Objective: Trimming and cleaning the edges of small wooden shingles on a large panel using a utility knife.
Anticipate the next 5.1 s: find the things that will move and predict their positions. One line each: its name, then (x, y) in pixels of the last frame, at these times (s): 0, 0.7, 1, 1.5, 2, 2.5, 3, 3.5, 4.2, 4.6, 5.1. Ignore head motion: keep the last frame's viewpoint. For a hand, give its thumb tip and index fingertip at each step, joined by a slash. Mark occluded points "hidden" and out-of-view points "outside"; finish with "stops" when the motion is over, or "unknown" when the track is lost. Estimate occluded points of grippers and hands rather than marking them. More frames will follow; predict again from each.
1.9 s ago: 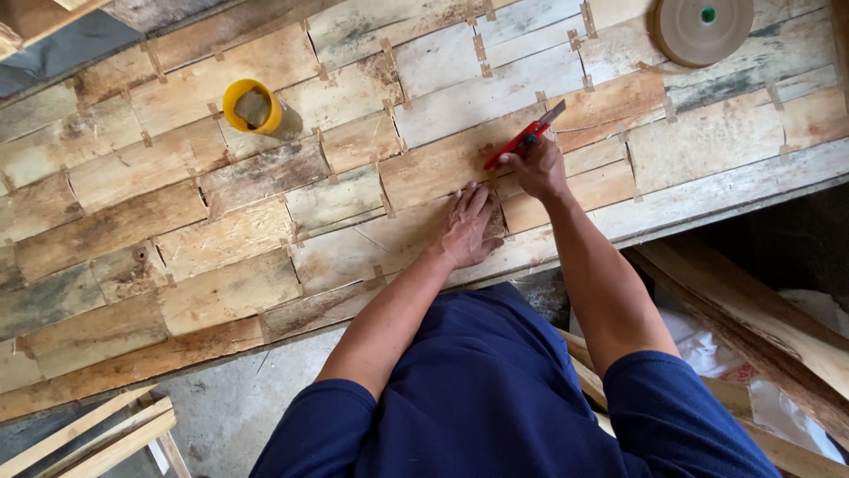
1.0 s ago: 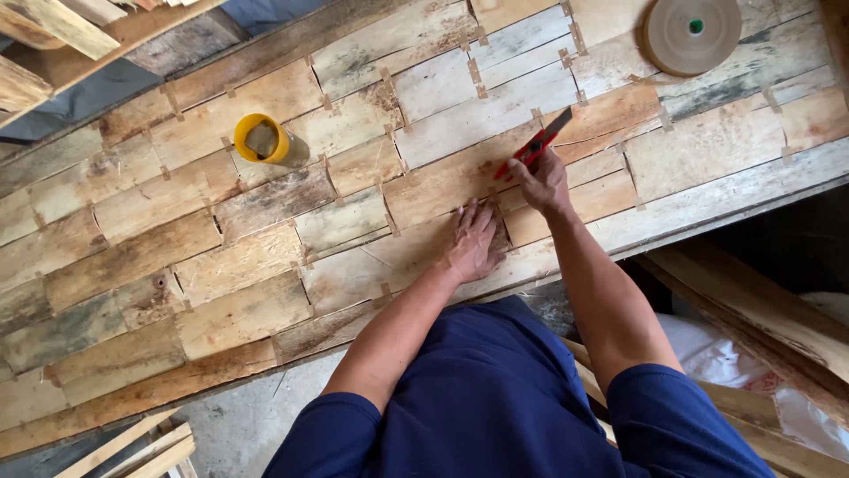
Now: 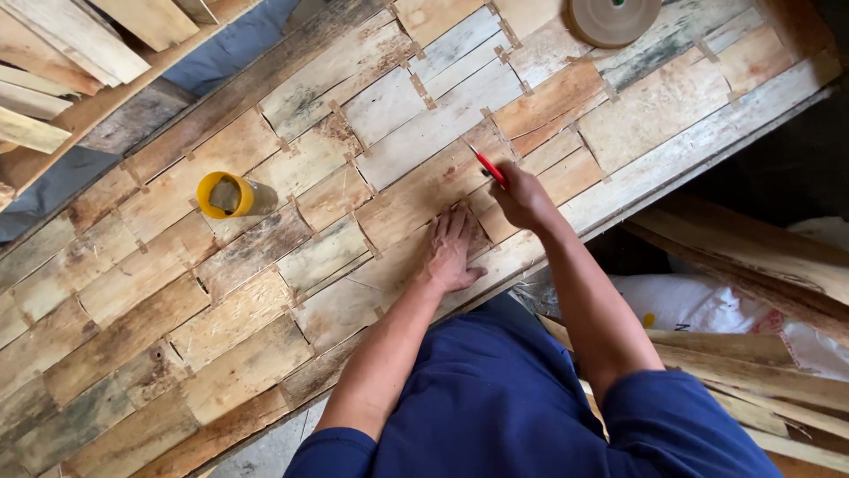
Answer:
red utility knife: (490, 167) (487, 172) (466, 167) (498, 182) (655, 243) (645, 193) (634, 196) (635, 202) (646, 197) (630, 134) (621, 109)
right hand: (491, 186)/(490, 176) (487, 191)/(498, 183) (476, 179)/(481, 177) (484, 192)/(489, 181) (648, 235)/(625, 235) (613, 188)/(624, 194) (602, 193)/(619, 203) (601, 199)/(615, 209) (616, 190)/(630, 201) (596, 139)/(605, 139) (587, 119)/(594, 121)

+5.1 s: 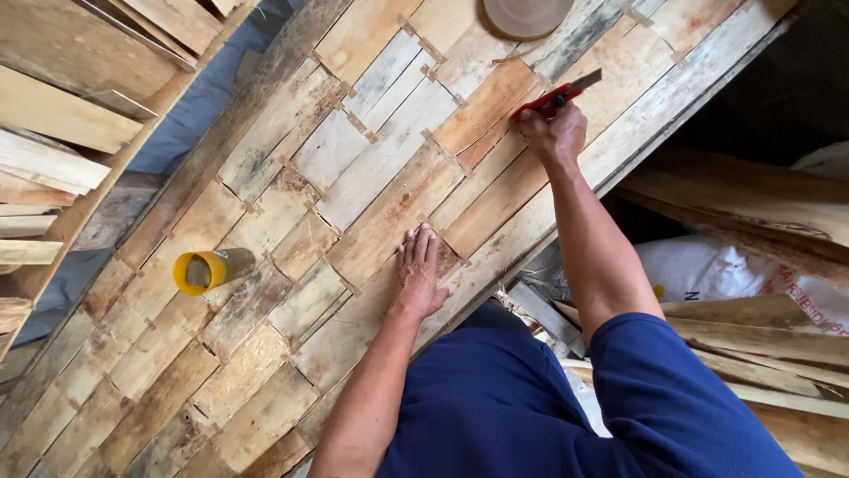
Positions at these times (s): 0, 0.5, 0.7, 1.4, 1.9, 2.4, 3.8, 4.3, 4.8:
red utility knife: (556, 97) (597, 74) (582, 64) (492, 73) (487, 83) (374, 99) (362, 96) (372, 98) (381, 100)
left hand: (451, 293)/(431, 236) (451, 293)/(430, 234) (450, 293)/(428, 233) (449, 295)/(432, 237) (445, 294)/(431, 235) (417, 281)/(398, 248) (361, 273)/(295, 288) stops
right hand: (523, 116)/(532, 115) (562, 79)/(574, 77) (552, 84)/(569, 81) (468, 92)/(481, 85) (463, 106)/(473, 100) (361, 122)/(365, 118) (350, 125)/(359, 118) (354, 122)/(361, 115) (364, 123)/(373, 119)

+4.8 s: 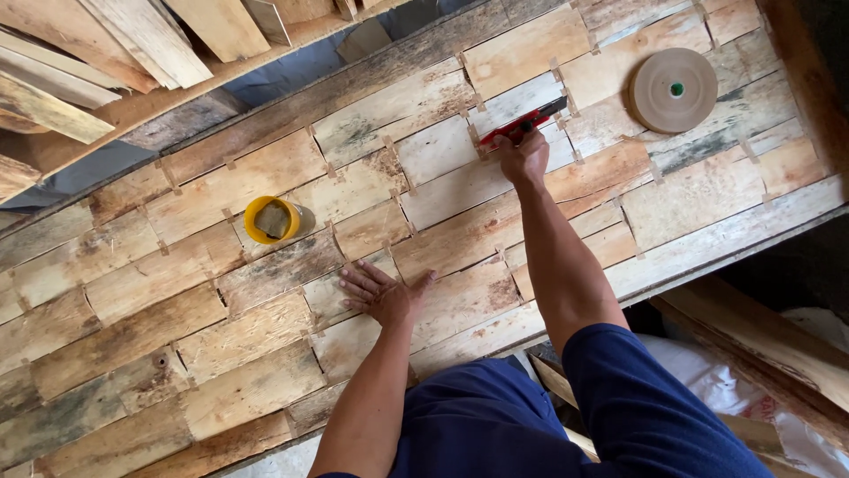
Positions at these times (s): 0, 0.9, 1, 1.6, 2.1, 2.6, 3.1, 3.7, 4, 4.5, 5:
red utility knife: (524, 123) (513, 127) (519, 123) (540, 97) (523, 78) (523, 78) (531, 82) (529, 90) (526, 91) (501, 99) (423, 129)
right hand: (497, 136)/(506, 136) (491, 147)/(497, 143) (494, 138)/(503, 136) (512, 108)/(520, 109) (497, 88)/(501, 89) (495, 89)/(508, 92) (506, 94)/(511, 94) (501, 106)/(514, 102) (499, 104)/(508, 104) (475, 116)/(473, 117) (407, 146)/(416, 143)

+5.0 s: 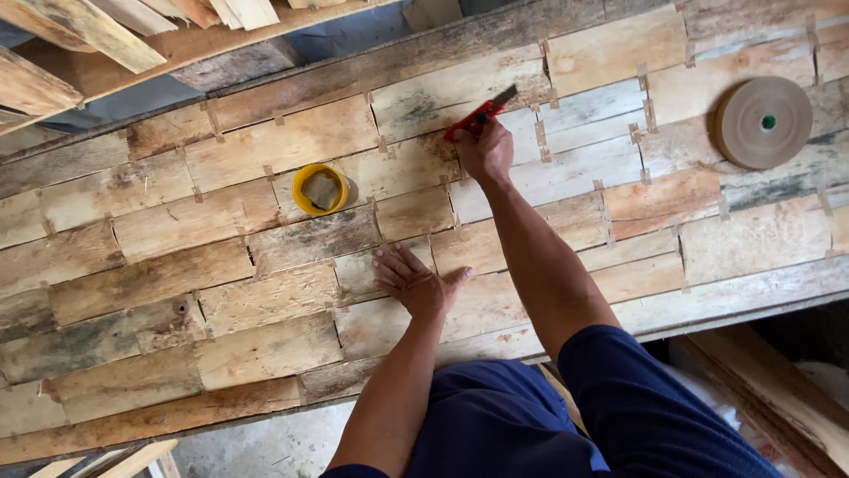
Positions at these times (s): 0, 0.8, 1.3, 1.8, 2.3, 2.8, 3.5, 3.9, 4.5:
red utility knife: (480, 116) (480, 116) (493, 132) (500, 148) (494, 147) (499, 143) (497, 144) (500, 158) (490, 177)
right hand: (459, 131)/(469, 129) (457, 130)/(466, 127) (465, 148)/(464, 148) (474, 163)/(474, 163) (472, 168)/(479, 164) (478, 167)/(485, 162) (477, 163)/(486, 159) (484, 176)/(486, 172) (474, 200)/(477, 196)

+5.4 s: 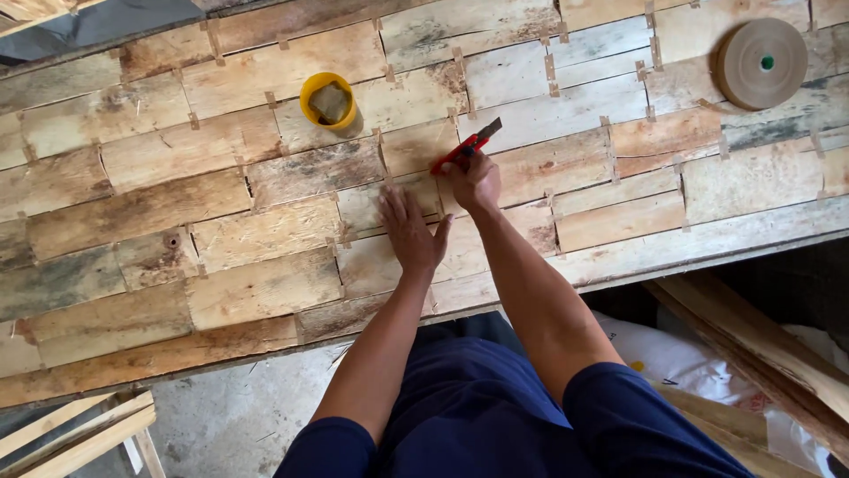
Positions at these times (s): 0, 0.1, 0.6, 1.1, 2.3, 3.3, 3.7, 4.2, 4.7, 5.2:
red utility knife: (467, 147) (465, 149) (439, 169) (498, 271) (479, 258) (559, 306) (593, 321) (580, 342) (571, 353) (571, 372)
left hand: (451, 214)/(400, 188) (443, 222)/(400, 192) (416, 251)/(391, 212) (409, 219)/(384, 178) (426, 249)/(421, 206) (513, 266)/(522, 218) (550, 275)/(565, 231) (548, 276)/(564, 231) (532, 280)/(546, 236) (540, 288)/(551, 243)
right hand: (444, 168)/(452, 165) (446, 171)/(452, 168) (417, 190)/(419, 188) (470, 278)/(478, 277) (453, 257)/(458, 254) (538, 293)/(539, 292) (571, 308)/(572, 307) (566, 334)/(563, 341) (556, 344)/(555, 346) (552, 360)/(554, 360)

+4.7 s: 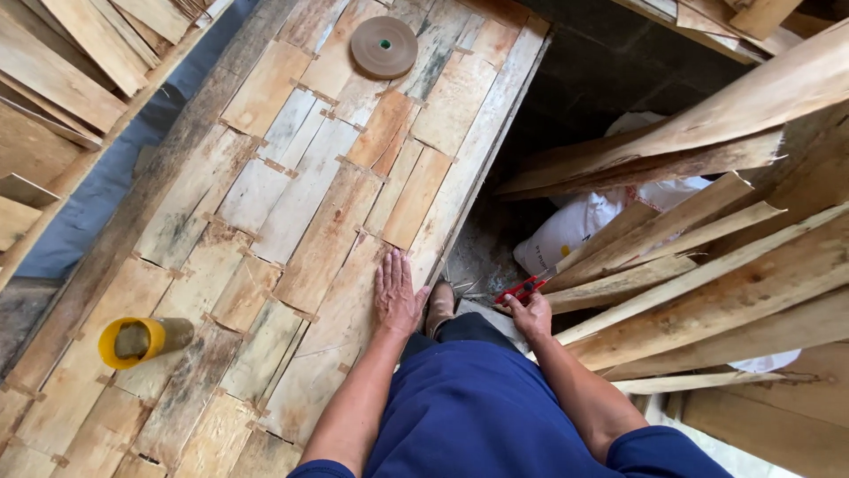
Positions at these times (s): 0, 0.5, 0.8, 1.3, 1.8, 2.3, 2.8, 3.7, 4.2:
red utility knife: (524, 288) (538, 300) (532, 296) (498, 254) (467, 202) (464, 190) (468, 194) (458, 190) (462, 188)
left hand: (429, 286)/(403, 253) (437, 286)/(410, 254) (445, 266)/(421, 233) (451, 245)/(430, 209) (452, 237)/(434, 201) (445, 253)/(424, 218) (445, 254)/(424, 219) (438, 274)/(415, 239) (436, 273)/(415, 237)
right hand: (508, 295)/(512, 296) (518, 307)/(522, 305) (512, 307)/(515, 303) (494, 274)/(488, 248) (470, 218)/(475, 196) (470, 203)/(472, 184) (473, 208)/(475, 189) (461, 203)/(465, 187) (463, 200)/(468, 188)

